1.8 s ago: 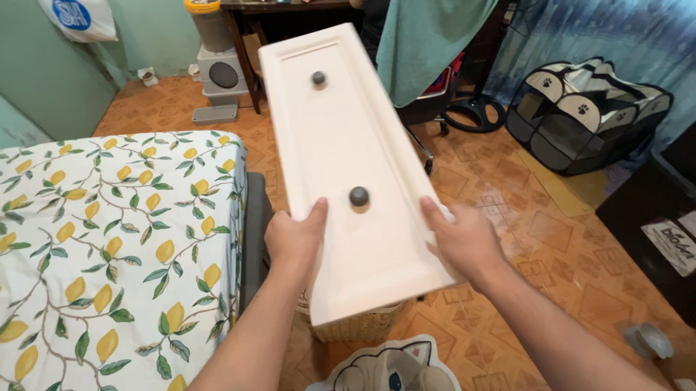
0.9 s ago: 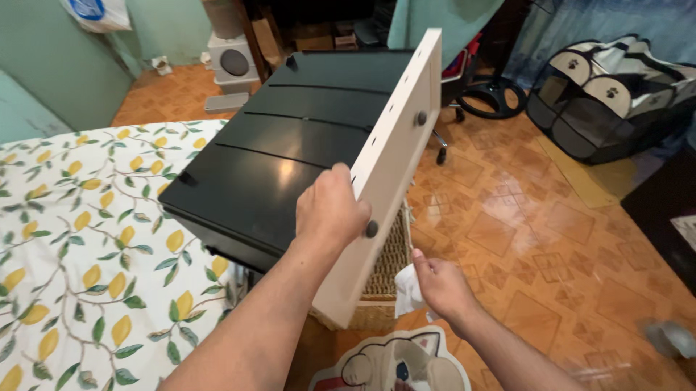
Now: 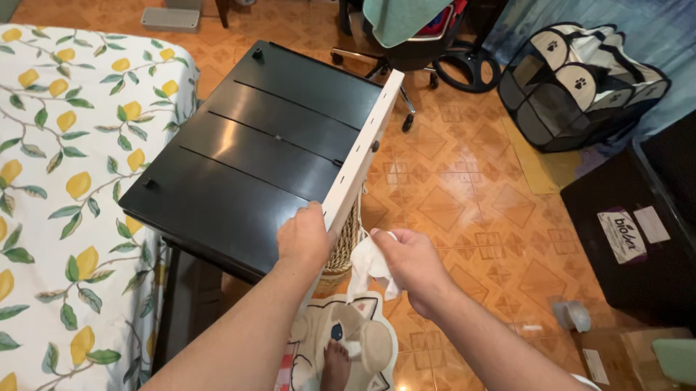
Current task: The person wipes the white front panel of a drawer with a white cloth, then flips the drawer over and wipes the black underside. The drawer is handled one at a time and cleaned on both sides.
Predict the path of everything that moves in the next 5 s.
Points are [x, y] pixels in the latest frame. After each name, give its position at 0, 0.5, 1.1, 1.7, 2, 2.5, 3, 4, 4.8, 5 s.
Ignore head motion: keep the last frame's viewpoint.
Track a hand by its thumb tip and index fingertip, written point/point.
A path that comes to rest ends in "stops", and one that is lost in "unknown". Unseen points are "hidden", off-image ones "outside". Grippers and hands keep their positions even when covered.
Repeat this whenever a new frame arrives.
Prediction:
black drawer with white front panel: [266, 157] [254, 170] [259, 161] [256, 150] [265, 154] [282, 155] [303, 164] [295, 152] [295, 148] [297, 145]
white cloth: [370, 266] [305, 257] [289, 209] [283, 223] [308, 199] [350, 181] [365, 197] [343, 173] [362, 163] [366, 165]
left hand: [330, 231]/[317, 217] [259, 244]/[257, 248] [239, 254]/[236, 269] [264, 247]/[262, 256] [268, 246]/[257, 259] [246, 232]/[211, 235] [269, 252]/[246, 255] [256, 237]/[228, 239] [281, 193]/[281, 196] [282, 190]/[282, 196]
right hand: [376, 233]/[369, 249] [314, 220]/[303, 226] [305, 219]/[286, 201] [291, 244]/[291, 243] [311, 210]/[303, 205] [351, 196]/[367, 171] [368, 213]/[391, 165] [351, 196]/[335, 189] [363, 171]/[378, 151] [368, 178]/[367, 173]

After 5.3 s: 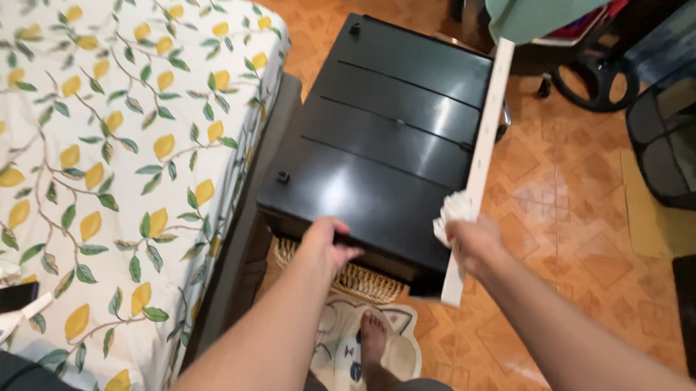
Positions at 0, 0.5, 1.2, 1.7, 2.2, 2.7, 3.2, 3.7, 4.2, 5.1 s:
black drawer with white front panel: [386, 154] [376, 185] [363, 190] [346, 177] [357, 174] [384, 171] [379, 167] [395, 162] stops
white cloth: [454, 214] [439, 258] [433, 251] [380, 248] [379, 245] [371, 253] [381, 229] [354, 244] [357, 221] [323, 277]
left hand: [345, 227]/[346, 222] [323, 272]/[327, 264] [307, 259]/[300, 268] [278, 230]/[240, 227] [289, 230]/[245, 215] [293, 219]/[258, 196] [320, 243]/[304, 212] [369, 283]/[333, 230] [361, 282]/[285, 250] [339, 293]/[292, 245]
right hand: [447, 232]/[449, 216] [434, 276]/[441, 260] [429, 270]/[431, 269] [368, 264]/[372, 267] [365, 262]/[370, 255] [356, 265]/[361, 264] [388, 234]/[397, 214] [367, 246]/[359, 240] [368, 230]/[359, 225] [332, 278]/[322, 267]

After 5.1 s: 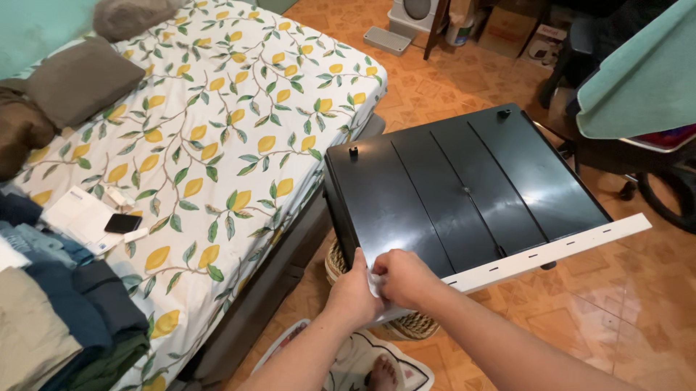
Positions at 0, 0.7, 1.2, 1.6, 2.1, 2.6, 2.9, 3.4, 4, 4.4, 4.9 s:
black drawer with white front panel: [465, 204] [442, 196] [442, 195] [441, 191] [440, 192] [449, 200] [435, 201] [440, 211] [433, 196] [425, 189] [431, 203]
white cloth: [374, 282] [360, 281] [364, 260] [366, 264] [355, 230] [361, 222] [364, 262] [358, 245] [334, 193] [346, 218] [337, 175]
left hand: [385, 302]/[355, 248] [388, 307]/[367, 302] [376, 294]/[357, 247] [378, 302]/[350, 245] [358, 258]/[354, 226] [358, 228]/[360, 218] [339, 213]/[340, 192] [341, 188]/[336, 172] [330, 160]/[335, 165] [325, 161]/[337, 166] [340, 162]/[346, 166]
right hand: [382, 285]/[376, 273] [371, 282]/[376, 266] [370, 260]/[376, 248] [366, 263]/[381, 259] [356, 233]/[368, 226] [362, 231]/[371, 224] [369, 262]/[374, 253] [368, 251]/[372, 242] [341, 201]/[344, 194] [348, 228]/[355, 221] [337, 188]/[343, 181]

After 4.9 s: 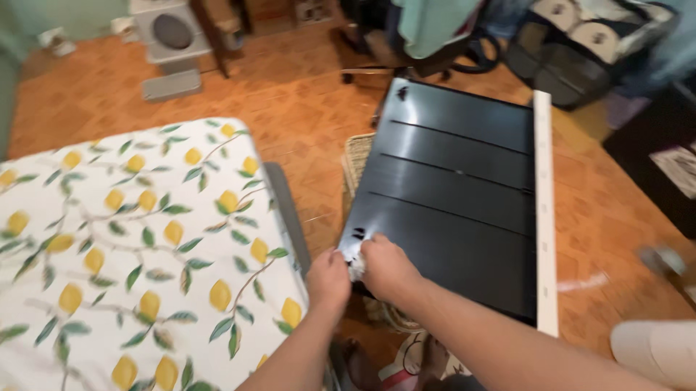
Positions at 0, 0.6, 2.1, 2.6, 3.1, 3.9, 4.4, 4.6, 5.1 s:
black drawer with white front panel: [451, 201] [433, 193] [438, 195] [445, 200] [442, 199] [437, 195] stops
white cloth: [356, 262] [369, 274] [463, 297] [441, 266] [456, 248] [509, 232] [477, 220] [419, 236] [397, 245]
left hand: [335, 247]/[334, 244] [310, 242]/[326, 254] [367, 268]/[331, 251] [373, 270]/[347, 258] [371, 272]/[347, 262] [368, 269]/[343, 252] stops
right hand: [372, 272]/[367, 261] [384, 275]/[384, 267] [482, 299]/[475, 297] [451, 282]/[446, 270] [457, 285]/[453, 260] [466, 252]/[497, 232] [444, 255]/[453, 233] [406, 271]/[413, 241] [401, 281]/[394, 253]

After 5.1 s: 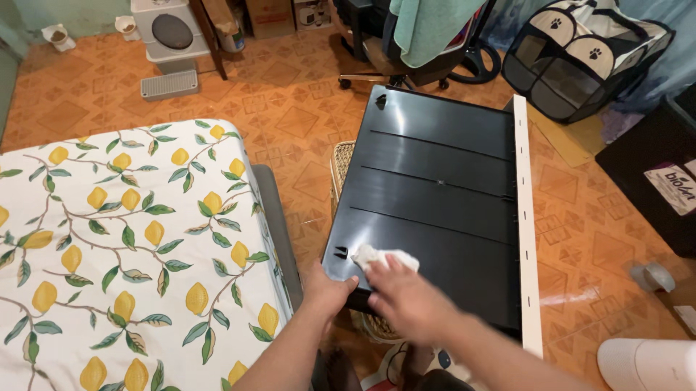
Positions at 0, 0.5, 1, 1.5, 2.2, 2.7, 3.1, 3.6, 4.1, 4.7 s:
white cloth: [383, 258] [372, 218] [361, 216] [384, 221] [315, 237] [355, 274] [365, 251] [323, 259] [343, 256] [377, 258]
left hand: [356, 279]/[330, 261] [357, 283]/[339, 262] [353, 285]/[332, 264] [351, 281]/[331, 261] [358, 287]/[324, 260] [350, 286]/[327, 262] [350, 284]/[316, 257] [353, 289]/[327, 265] [356, 287]/[319, 261] [348, 295]/[329, 245]
right hand: [383, 296]/[379, 266] [359, 250]/[356, 225] [340, 247]/[341, 224] [362, 250]/[363, 225] [324, 249]/[316, 229] [368, 283]/[359, 277] [371, 257]/[369, 247] [345, 268]/[338, 263] [348, 255]/[344, 252] [371, 290]/[360, 260]

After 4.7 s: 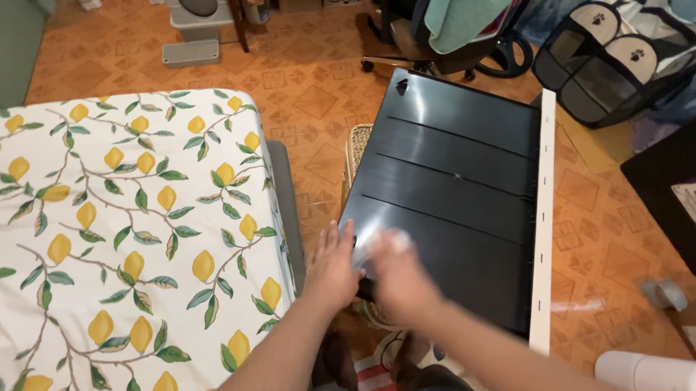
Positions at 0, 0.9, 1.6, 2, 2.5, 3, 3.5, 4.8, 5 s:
black drawer with white front panel: [449, 203] [454, 200] [455, 202] [455, 204] [454, 206] [448, 208] [462, 212] [471, 205] [475, 204]
white cloth: [391, 241] [361, 243] [375, 221] [422, 226] [408, 226] [456, 224] [491, 225] [483, 219] [486, 218]
left hand: [359, 275]/[345, 223] [366, 271]/[343, 238] [365, 274]/[342, 217] [367, 274]/[367, 227] [401, 262]/[394, 236] [439, 279]/[426, 229] [453, 266]/[428, 219] [488, 264]/[436, 225] [489, 266]/[439, 230]
right hand: [382, 272]/[375, 241] [386, 270]/[365, 242] [385, 253]/[367, 221] [412, 257]/[427, 235] [424, 248]/[424, 222] [477, 240]/[466, 219] [506, 232]/[510, 227] [501, 221]/[482, 208] [500, 218]/[481, 209]

